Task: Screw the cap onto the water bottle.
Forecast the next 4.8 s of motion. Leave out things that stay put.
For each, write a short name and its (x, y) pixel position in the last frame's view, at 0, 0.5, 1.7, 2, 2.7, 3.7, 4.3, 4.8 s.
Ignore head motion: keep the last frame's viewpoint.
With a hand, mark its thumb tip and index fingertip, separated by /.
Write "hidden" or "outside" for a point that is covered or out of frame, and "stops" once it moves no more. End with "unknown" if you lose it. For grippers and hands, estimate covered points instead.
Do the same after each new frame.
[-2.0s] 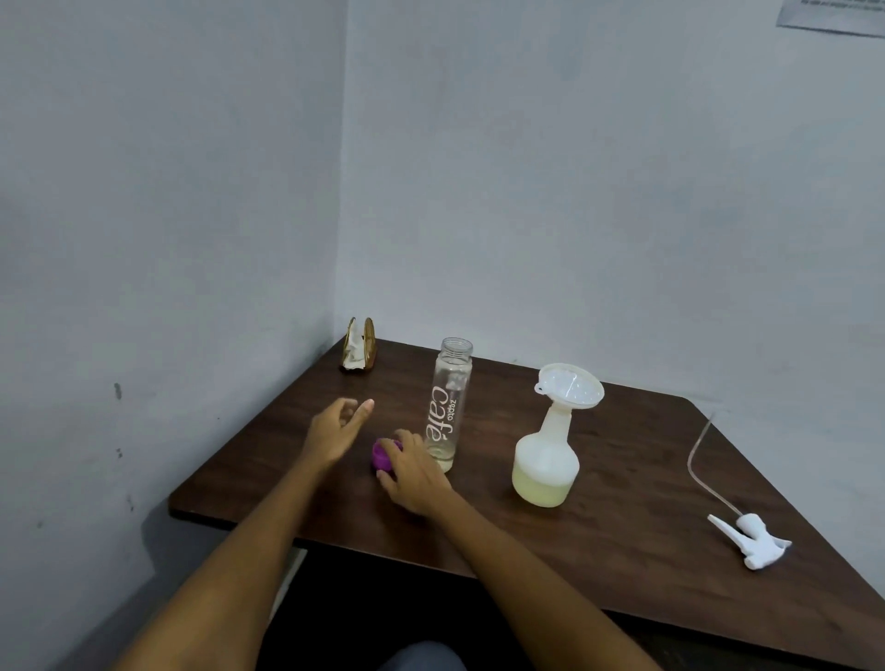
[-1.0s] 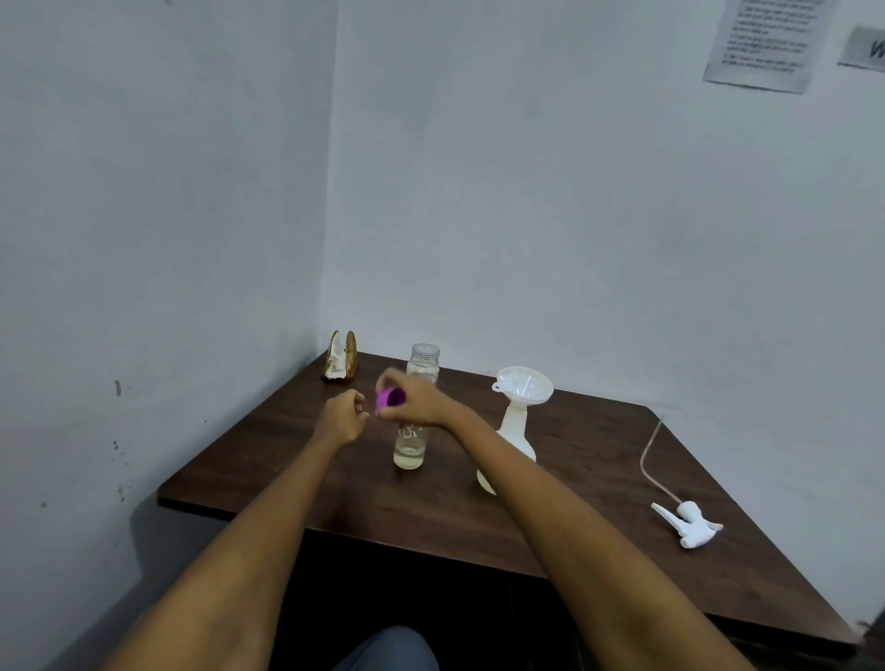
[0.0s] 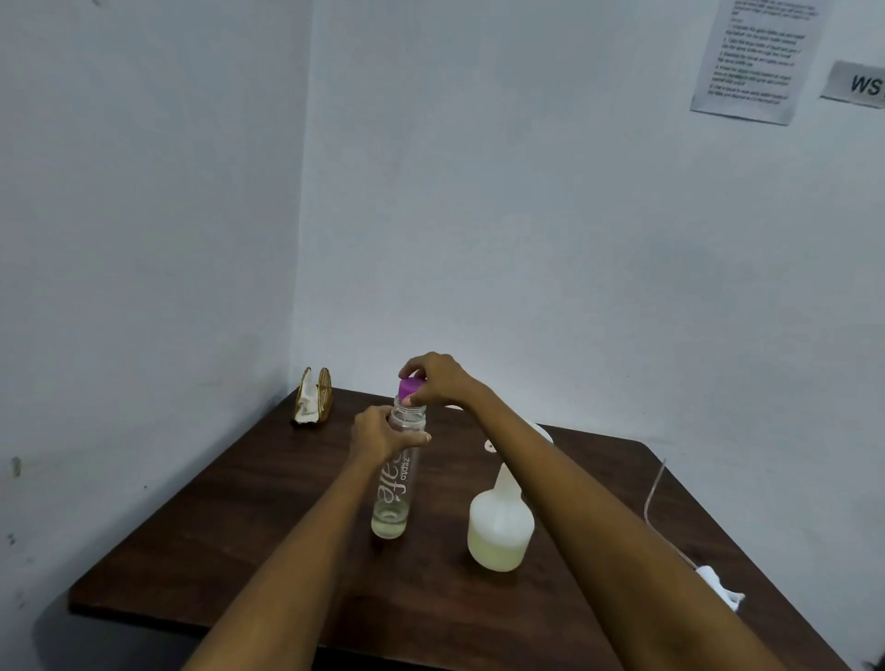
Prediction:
purple bottle cap: (411, 389) (403, 401) (409, 404) (410, 402) (408, 405) (402, 403) (402, 355) (401, 342)
clear water bottle with lettering: (398, 470) (398, 473) (400, 475) (398, 474) (400, 475) (398, 474) (391, 393) (388, 382)
left hand: (427, 436)/(408, 427) (426, 440)/(404, 429) (429, 441)/(403, 420) (429, 438)/(405, 425) (429, 441)/(406, 429) (432, 436)/(408, 427) (336, 476)/(330, 446) (338, 456)/(341, 435)
right hand: (404, 402)/(403, 375) (410, 410)/(387, 397) (385, 406)/(412, 393) (395, 371)/(440, 410) (404, 404)/(397, 382) (398, 422)/(393, 406) (398, 363)/(397, 351) (397, 348)/(393, 336)

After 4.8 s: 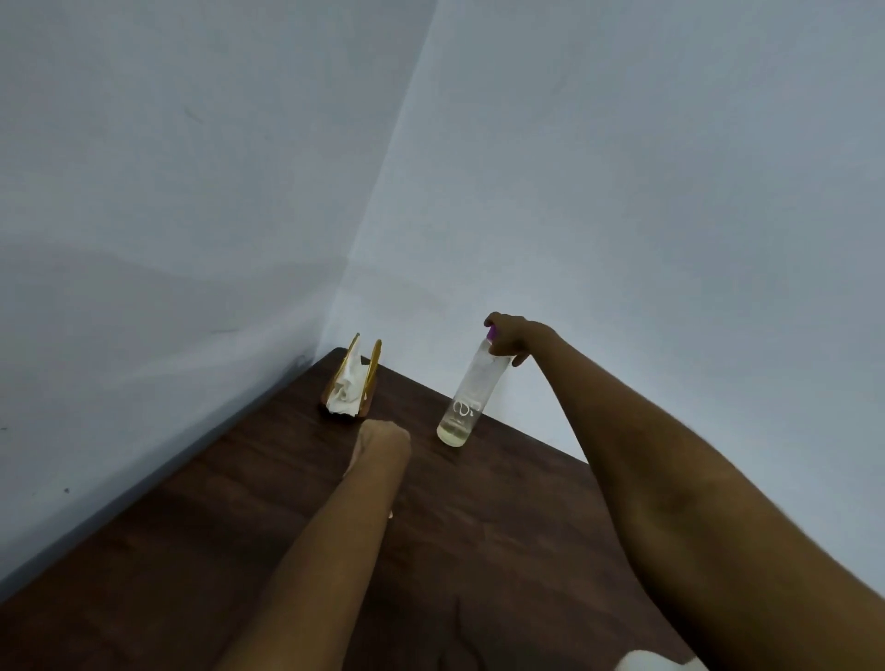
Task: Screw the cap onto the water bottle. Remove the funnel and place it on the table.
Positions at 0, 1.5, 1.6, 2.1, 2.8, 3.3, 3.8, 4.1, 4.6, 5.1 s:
purple bottle cap: (494, 333) (515, 339) stops
translucent white spray bottle: (653, 663) (653, 663) (653, 663) outside outside outside outside outside outside outside
left hand: (380, 486)/(386, 447) outside outside outside/(680, 666) outside/(695, 650) outside/(692, 650) stops
right hand: (496, 345)/(489, 323) outside/(830, 648) outside/(864, 651) outside/(817, 641) (841, 647)/(834, 612) (844, 651)/(835, 630) (845, 648)/(840, 602) (845, 649)/(849, 613) (856, 656)/(855, 618) (867, 661)/(857, 621)

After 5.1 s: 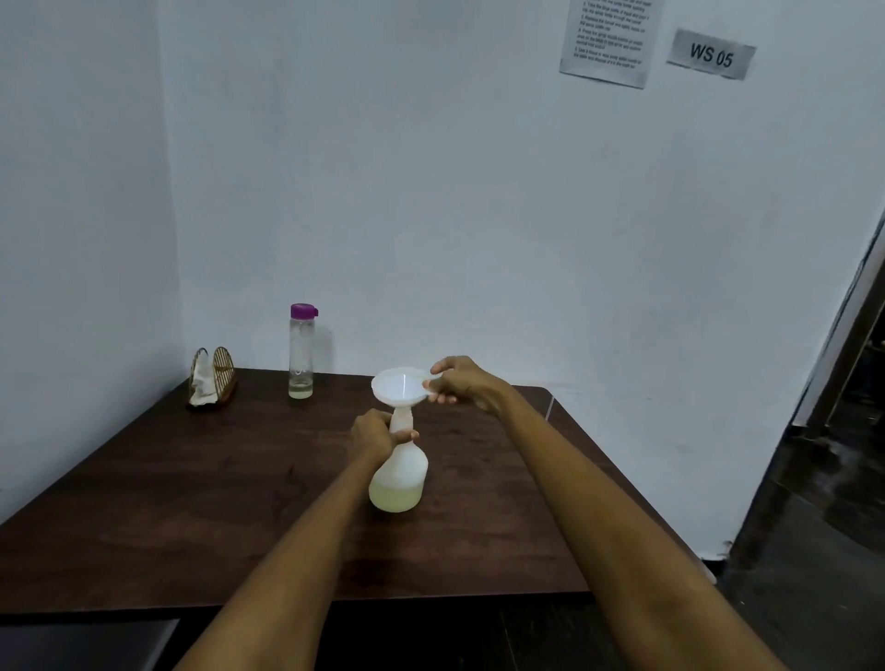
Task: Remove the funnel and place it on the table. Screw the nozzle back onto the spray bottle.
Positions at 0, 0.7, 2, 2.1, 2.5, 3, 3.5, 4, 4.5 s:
white plastic funnel: (401, 386) (414, 370) (365, 387) stops
white trigger spray nozzle with tube: (587, 498) (587, 498) (587, 498) (587, 498) (574, 506) (570, 501) (537, 425) (567, 370) (552, 382)
left hand: (416, 432)/(398, 426) (341, 456)/(335, 455) (320, 434)/(325, 426) (314, 451)/(321, 428) (329, 487)/(318, 448) (411, 473)/(400, 441) (410, 472)/(393, 437) stops
right hand: (429, 385)/(433, 373) (435, 378)/(431, 367) (431, 414)/(425, 412) (445, 414)/(441, 411) (536, 464)/(556, 460) (561, 513)/(576, 492) (526, 436)/(540, 423) (553, 367)/(557, 375) (550, 376)/(549, 375)

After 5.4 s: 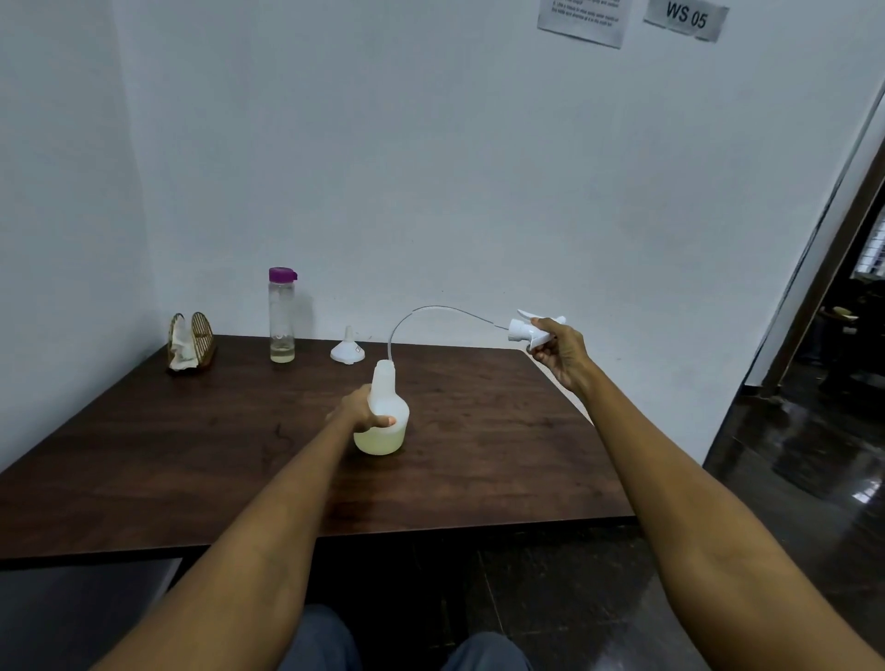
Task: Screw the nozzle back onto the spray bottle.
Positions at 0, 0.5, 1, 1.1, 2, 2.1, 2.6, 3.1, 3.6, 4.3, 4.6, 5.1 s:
white trigger spray nozzle with tube: (535, 331) (533, 334) (534, 311) (539, 306) (447, 314) (425, 300) (373, 334) (370, 339) (380, 338) (380, 346) (390, 332) (386, 337)
left hand: (392, 420)/(373, 392) (393, 420)/(374, 392) (393, 420)/(373, 393) (392, 421)/(373, 393) (395, 421)/(375, 393) (395, 421)/(375, 393) (396, 419)/(373, 389) (399, 397)/(382, 374) (390, 373)/(382, 366) (385, 375)/(379, 370) (383, 377)/(375, 366) (389, 372)/(380, 366)
right hand: (534, 324)/(525, 323) (529, 329)/(525, 330) (532, 307)/(522, 302) (537, 302)/(528, 297) (443, 310)/(435, 312) (420, 301)/(426, 312) (375, 349)/(393, 350) (375, 359)/(384, 350) (383, 355)/(387, 351) (374, 343)/(376, 343) (366, 341)/(378, 335) (391, 356)/(402, 316)

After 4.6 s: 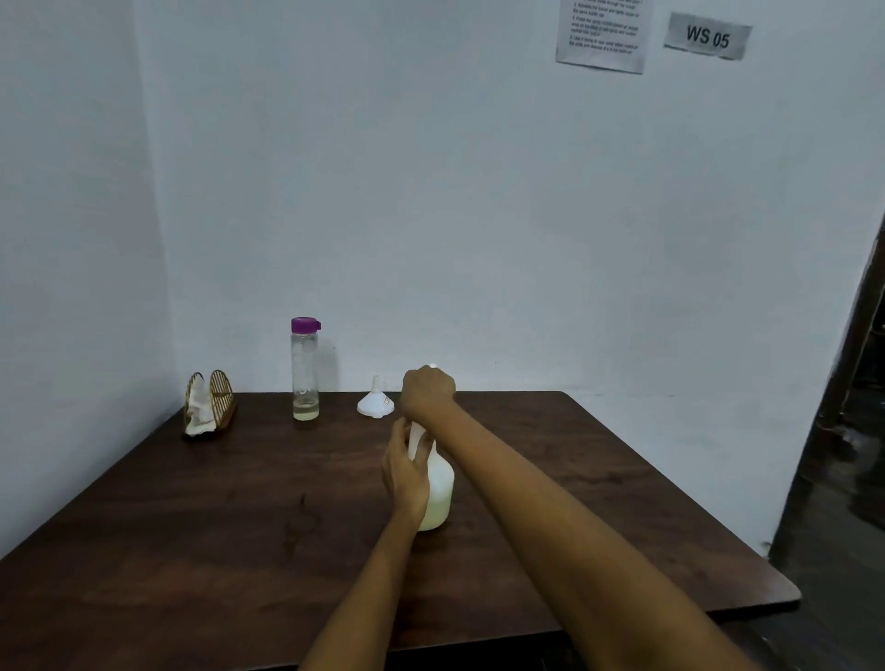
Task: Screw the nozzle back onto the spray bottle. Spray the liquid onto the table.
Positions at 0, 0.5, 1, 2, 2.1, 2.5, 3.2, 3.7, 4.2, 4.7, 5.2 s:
translucent white spray bottle: (431, 486) (430, 483) (429, 484) (428, 486) (429, 486) (430, 487) (430, 492) (439, 497) (453, 502) (487, 522) (509, 549)
white trigger spray nozzle with tube: (430, 382) (426, 387) (424, 390) (428, 393) (427, 392) (428, 392) (443, 398) (445, 404) (456, 416) (444, 430) (428, 451)
left hand: (422, 435)/(411, 422) (430, 429)/(418, 421) (425, 432)/(417, 423) (420, 437)/(416, 431) (423, 438)/(416, 433) (424, 437)/(413, 438) (440, 460)/(427, 438) (454, 460)/(421, 446) (476, 494)/(430, 454) (510, 535)/(473, 480) (378, 553)/(368, 528)
right hand: (401, 393)/(414, 385) (431, 410)/(439, 362) (403, 416)/(440, 378) (413, 420)/(439, 383) (416, 421)/(440, 381) (416, 421)/(459, 393) (438, 448)/(496, 422) (456, 476)/(461, 444) (456, 456)/(451, 430) (451, 474)/(451, 464) (409, 461)/(403, 464)

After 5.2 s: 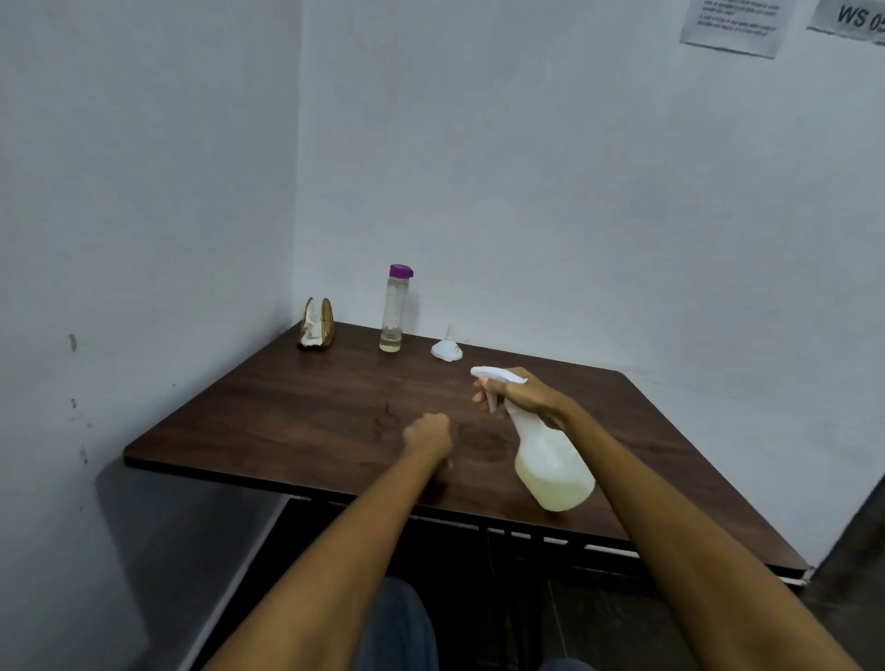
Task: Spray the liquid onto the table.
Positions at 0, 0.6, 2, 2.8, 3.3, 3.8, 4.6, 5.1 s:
translucent white spray bottle: (550, 463) (529, 459) (537, 470) (522, 468) (553, 475) (610, 483) (562, 479) (564, 468)
white trigger spray nozzle with tube: (498, 379) (452, 400) (472, 390) (460, 391) (495, 395) (522, 420) (491, 406) (563, 370)
left hand: (447, 446)/(440, 430) (361, 439)/(349, 424) (359, 440)/(348, 421) (356, 442)/(350, 426) (358, 439)/(348, 423) (360, 439)/(352, 419) (365, 461)/(346, 427) (382, 445)/(371, 428)
right hand: (482, 382)/(475, 387) (420, 395)/(451, 407) (451, 393)/(450, 403) (433, 396)/(441, 406) (483, 409)/(479, 407) (514, 437)/(519, 442) (475, 426)/(478, 427) (554, 364)/(567, 375)

